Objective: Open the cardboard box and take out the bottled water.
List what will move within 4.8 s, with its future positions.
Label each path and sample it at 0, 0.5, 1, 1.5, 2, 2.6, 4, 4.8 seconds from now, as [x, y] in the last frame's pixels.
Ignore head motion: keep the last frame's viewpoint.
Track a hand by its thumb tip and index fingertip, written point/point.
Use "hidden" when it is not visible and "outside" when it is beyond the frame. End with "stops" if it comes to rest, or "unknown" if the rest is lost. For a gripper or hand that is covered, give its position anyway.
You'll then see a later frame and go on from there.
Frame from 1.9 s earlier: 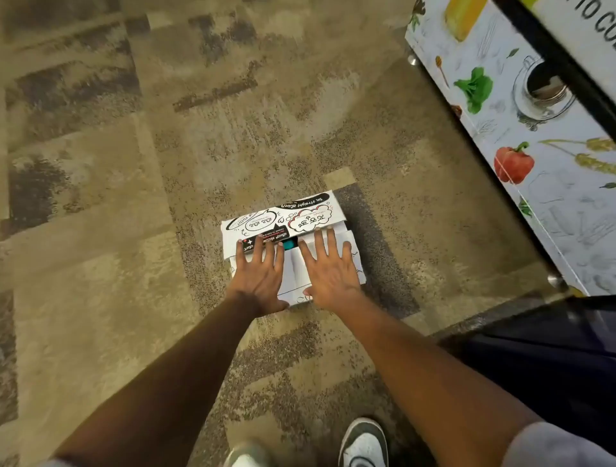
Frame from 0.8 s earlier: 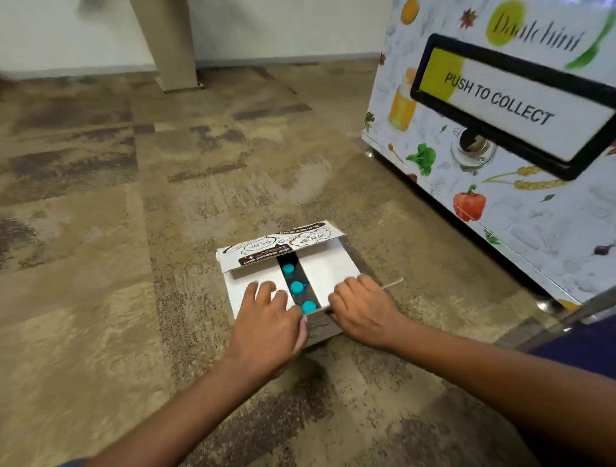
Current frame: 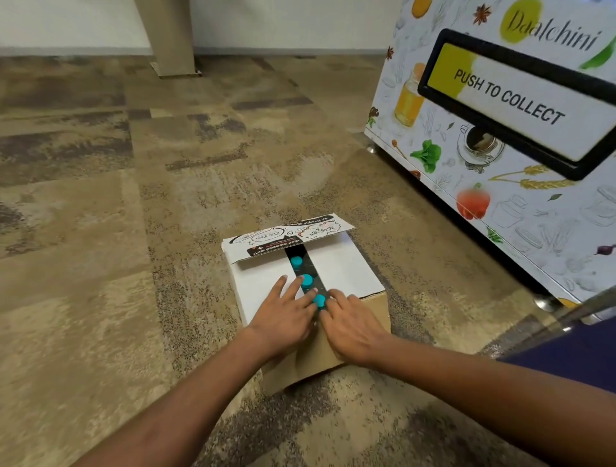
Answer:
water bottle with teal cap: hidden hidden [268, 322] [268, 322] [268, 322] hidden [208, 388] [197, 414]
water bottle with teal cap: hidden hidden [293, 315] [293, 315] [293, 315] [288, 319] [249, 372] [229, 418]
left hand: [318, 317]/[320, 294] [303, 300]/[306, 290] [262, 292]/[236, 269] [258, 299]/[238, 284] [284, 313]/[271, 292] [276, 315]/[266, 310] [230, 351]/[221, 331] [204, 414]/[204, 379]
right hand: [331, 329]/[332, 315] [333, 306]/[330, 294] [363, 274]/[369, 256] [360, 290]/[368, 263] [303, 301]/[307, 280] [285, 314]/[293, 306] [238, 360]/[251, 337] [213, 412]/[224, 386]

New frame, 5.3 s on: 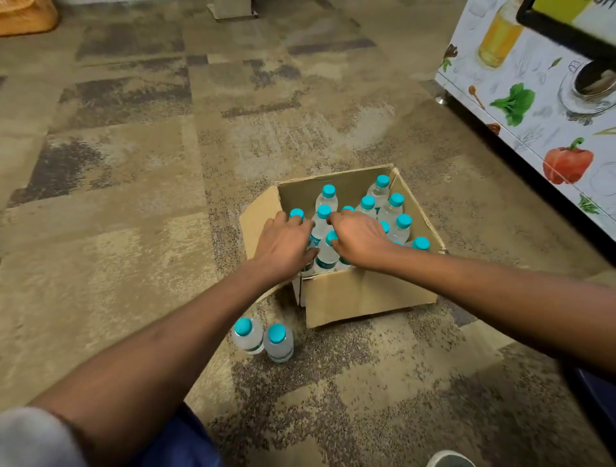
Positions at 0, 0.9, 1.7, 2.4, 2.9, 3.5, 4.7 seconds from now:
water bottle with teal cap: [308, 262] [309, 246] [327, 311] [317, 344] [317, 334] stops
water bottle with teal cap: [327, 252] [333, 240] [355, 327] [340, 340] [350, 332] stops
water bottle with teal cap: [355, 245] [355, 245] [355, 245] [355, 245] [355, 245] [357, 256] [394, 292]
water bottle with teal cap: [367, 258] [367, 258] [367, 258] [367, 258] [368, 257] [369, 256] [409, 252]
left hand: [318, 245]/[311, 224] [318, 233]/[302, 221] [354, 293]/[342, 263] [327, 336]/[321, 314] [347, 271]/[337, 255] [360, 240]/[363, 228] [413, 270]/[394, 245]
right hand: [334, 234]/[333, 219] [333, 226]/[341, 219] [360, 318]/[373, 306] [346, 336]/[352, 326] [363, 255]/[373, 254] [368, 258]/[369, 242] [414, 242]/[429, 228]

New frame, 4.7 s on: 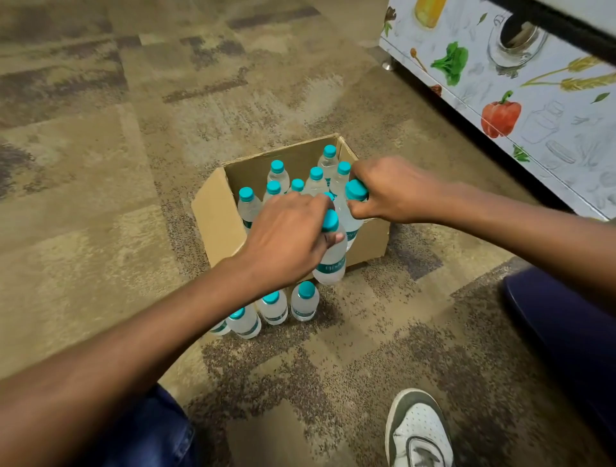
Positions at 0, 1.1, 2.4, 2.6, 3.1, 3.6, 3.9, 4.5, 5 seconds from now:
water bottle with teal cap: [331, 250] [303, 334] [299, 330] stops
water bottle with teal cap: [350, 214] [329, 303] [333, 298] stops
water bottle with teal cap: [342, 219] [342, 219] [342, 218] [341, 218] [316, 200] [288, 251] [288, 317] [265, 354] [269, 348]
water bottle with teal cap: [323, 207] [323, 207] [344, 205] [348, 208] [337, 179] [334, 227] [332, 277] [323, 341] [325, 336]
left hand: [345, 228]/[327, 206] [306, 318]/[304, 310] [353, 213]/[338, 215] [348, 219]/[338, 218] [329, 182]/[309, 176] [308, 225]/[286, 210] [310, 302]/[291, 276] [278, 358]/[268, 332] [275, 344]/[270, 329]
right hand: [350, 202]/[363, 188] [331, 301]/[333, 284] [334, 198]/[328, 195] [336, 199]/[331, 196] [331, 163]/[347, 153] [331, 208]/[352, 193] [331, 263]/[344, 244] [331, 344]/[335, 322] [334, 340]/[332, 319]

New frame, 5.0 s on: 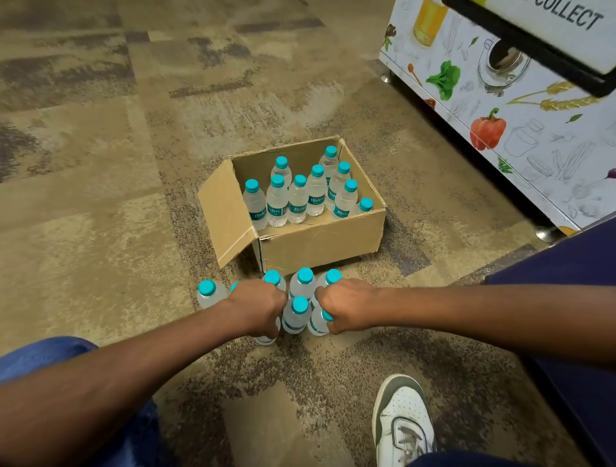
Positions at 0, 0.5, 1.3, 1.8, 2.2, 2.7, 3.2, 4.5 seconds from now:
water bottle with teal cap: [255, 204] [255, 204] [261, 206] [265, 215] [304, 187] [338, 249] [323, 265] [321, 261]
water bottle with teal cap: [277, 200] [277, 200] [278, 201] [283, 207] [331, 171] [367, 243] [348, 261] [354, 258]
left hand: [276, 322]/[272, 308] [288, 254]/[268, 252] [260, 195]/[258, 182] [265, 192]/[257, 191] [315, 162]/[292, 160] [356, 231]/[339, 219] [340, 254]/[327, 245] [345, 200]/[341, 192]
right hand: [330, 321]/[329, 302] [296, 254]/[304, 245] [285, 194]/[276, 177] [285, 198]/[284, 188] [329, 157]/[343, 149] [365, 232]/[379, 224] [350, 256]/[359, 245] [353, 187]/[362, 182]

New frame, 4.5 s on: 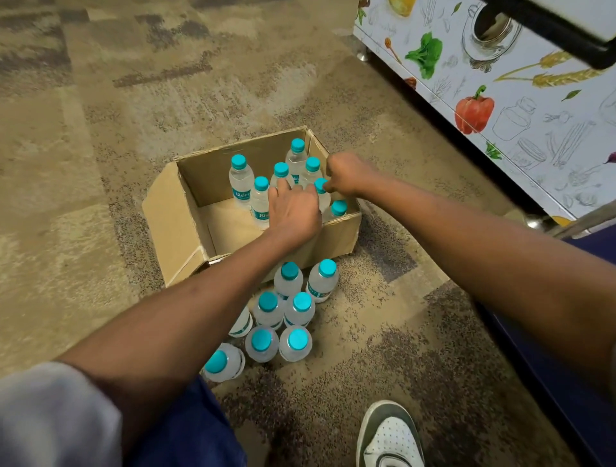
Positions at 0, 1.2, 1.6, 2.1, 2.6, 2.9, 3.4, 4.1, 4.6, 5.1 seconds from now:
water bottle with teal cap: [321, 195] [313, 188] [321, 244] [334, 335] [328, 363] [328, 367] [327, 362] [326, 354] stops
water bottle with teal cap: [336, 211] [345, 189] [356, 260] [359, 314] [330, 313] [327, 314] [326, 313] [328, 320] stops
water bottle with teal cap: [281, 179] [281, 179] [281, 179] [281, 179] [281, 179] [281, 179] [281, 179] [281, 179] [281, 179] [281, 197]
left hand: [313, 205]/[309, 196] [321, 155]/[305, 139] [341, 206]/[321, 183] [357, 315]/[345, 291] [330, 356]/[327, 348] [322, 358]/[319, 355] [331, 353]/[332, 344] [285, 209]/[270, 208] [263, 192]/[264, 163] [261, 210]/[259, 199]
right hand: [323, 188]/[333, 182] [337, 169]/[364, 163] [350, 238]/[373, 226] [359, 306]/[375, 292] [328, 319]/[338, 301] [325, 321]/[330, 299] [332, 323]/[328, 298] [291, 208]/[293, 199] [290, 182]/[272, 158] [291, 190]/[278, 176]

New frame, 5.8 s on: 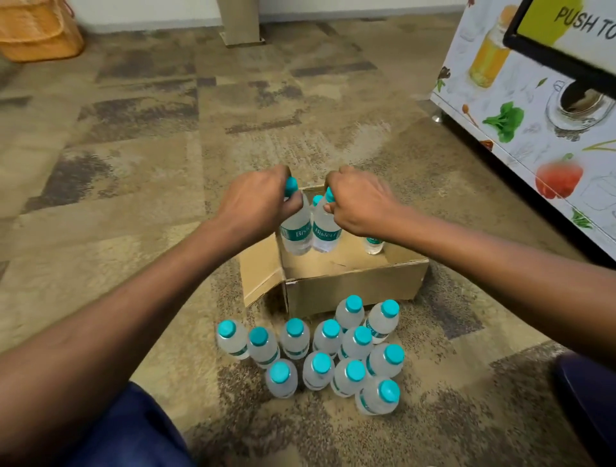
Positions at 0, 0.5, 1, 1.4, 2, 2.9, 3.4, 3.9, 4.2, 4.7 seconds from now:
water bottle with teal cap: [295, 220] [200, 260] [185, 312] [188, 316] [189, 318] [189, 318] [189, 318] [189, 318] [189, 318] hidden
water bottle with teal cap: [326, 222] [243, 257] [225, 296] [225, 310] [221, 314] stops
water bottle with teal cap: [317, 202] [317, 202] [317, 202] [317, 202] [317, 202] [321, 228] [321, 228] [310, 214] [251, 219] [154, 315]
water bottle with teal cap: [374, 244] [374, 244] [374, 244] [374, 244] [374, 244] [377, 232] [375, 235] [336, 209] [279, 219] [190, 304]
left hand: [299, 186]/[284, 177] [204, 224]/[189, 217] [184, 291]/[177, 280] [186, 304]/[186, 286] [215, 271]/[209, 259] [322, 214]/[322, 205] [318, 210]/[317, 209] [317, 181]/[296, 171] [264, 188]/[241, 176] [162, 287]/[156, 273]
right hand: [323, 200]/[332, 185] [222, 234]/[233, 221] [205, 281]/[208, 273] [210, 300]/[213, 291] [230, 254]/[227, 243] [389, 220]/[385, 205] [388, 225]/[384, 214] [332, 189]/[342, 179] [270, 194]/[280, 181] [170, 277]/[190, 260]

